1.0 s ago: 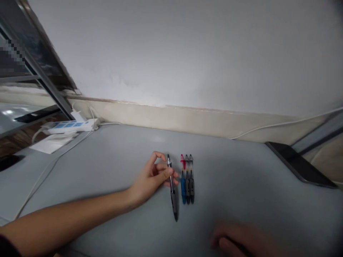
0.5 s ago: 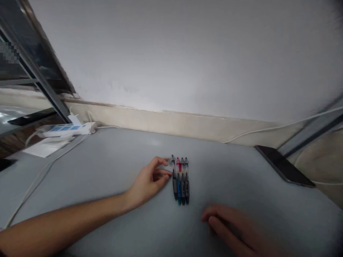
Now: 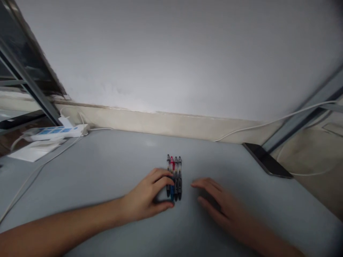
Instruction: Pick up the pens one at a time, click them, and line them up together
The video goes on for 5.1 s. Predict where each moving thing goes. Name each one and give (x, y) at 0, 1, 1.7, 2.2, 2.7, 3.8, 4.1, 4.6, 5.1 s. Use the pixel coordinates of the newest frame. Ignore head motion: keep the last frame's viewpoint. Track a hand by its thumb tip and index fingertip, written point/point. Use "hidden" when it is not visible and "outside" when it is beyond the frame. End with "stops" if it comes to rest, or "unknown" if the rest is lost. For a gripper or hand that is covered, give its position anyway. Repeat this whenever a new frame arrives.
black retractable pen: (168, 176) (168, 176) (168, 176) (168, 176) (168, 176) (187, 185) (184, 183) (184, 183) (181, 182)
blue pen with red clip: (172, 178) (172, 178) (172, 178) (172, 178) (172, 178) (190, 184) stops
black retractable pen: (176, 178) (176, 178) (176, 178) (176, 178) (176, 178) (195, 185) (193, 182) stops
black retractable pen: (180, 178) (180, 178) (180, 178) (180, 178) (180, 178) (198, 184) stops
left hand: (172, 205)/(175, 188) (170, 198)/(175, 190) (169, 198)/(174, 191) (167, 199)/(174, 185) (165, 202)/(166, 189) (166, 217)/(187, 202) (166, 211)/(180, 207) (156, 170)/(154, 162) (157, 177)/(159, 170)
right hand: (199, 196)/(190, 188) (206, 180)/(199, 177) (212, 175)/(205, 175) (209, 174)/(207, 175) (209, 186)/(202, 181) (208, 192)/(199, 185) (209, 193)/(199, 187) (191, 220)/(179, 210) (181, 222)/(177, 217)

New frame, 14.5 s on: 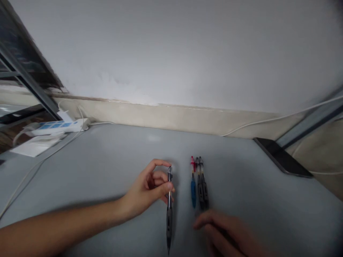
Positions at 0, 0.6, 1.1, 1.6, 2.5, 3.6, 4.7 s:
black retractable pen: (169, 208) (170, 206) (167, 216) (165, 217) (167, 218) (165, 223) (165, 224)
left hand: (175, 184)/(170, 168) (176, 184)/(175, 176) (176, 195)/(175, 194) (177, 193)/(171, 193) (177, 199)/(170, 197) (175, 197)/(168, 195) (175, 200)/(168, 196)

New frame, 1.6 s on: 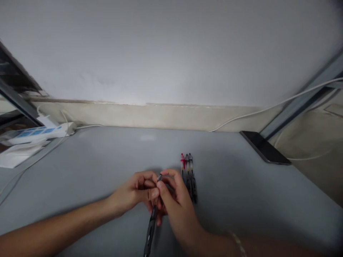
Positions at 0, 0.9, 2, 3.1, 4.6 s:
left hand: (163, 192)/(160, 192) (164, 197)/(158, 196) (162, 195)/(157, 194) (162, 199)/(157, 195) (163, 188)/(156, 186)
right hand: (157, 181)/(160, 176) (152, 187)/(157, 185) (151, 185)/(157, 182) (152, 186)/(161, 190) (161, 188)/(167, 193)

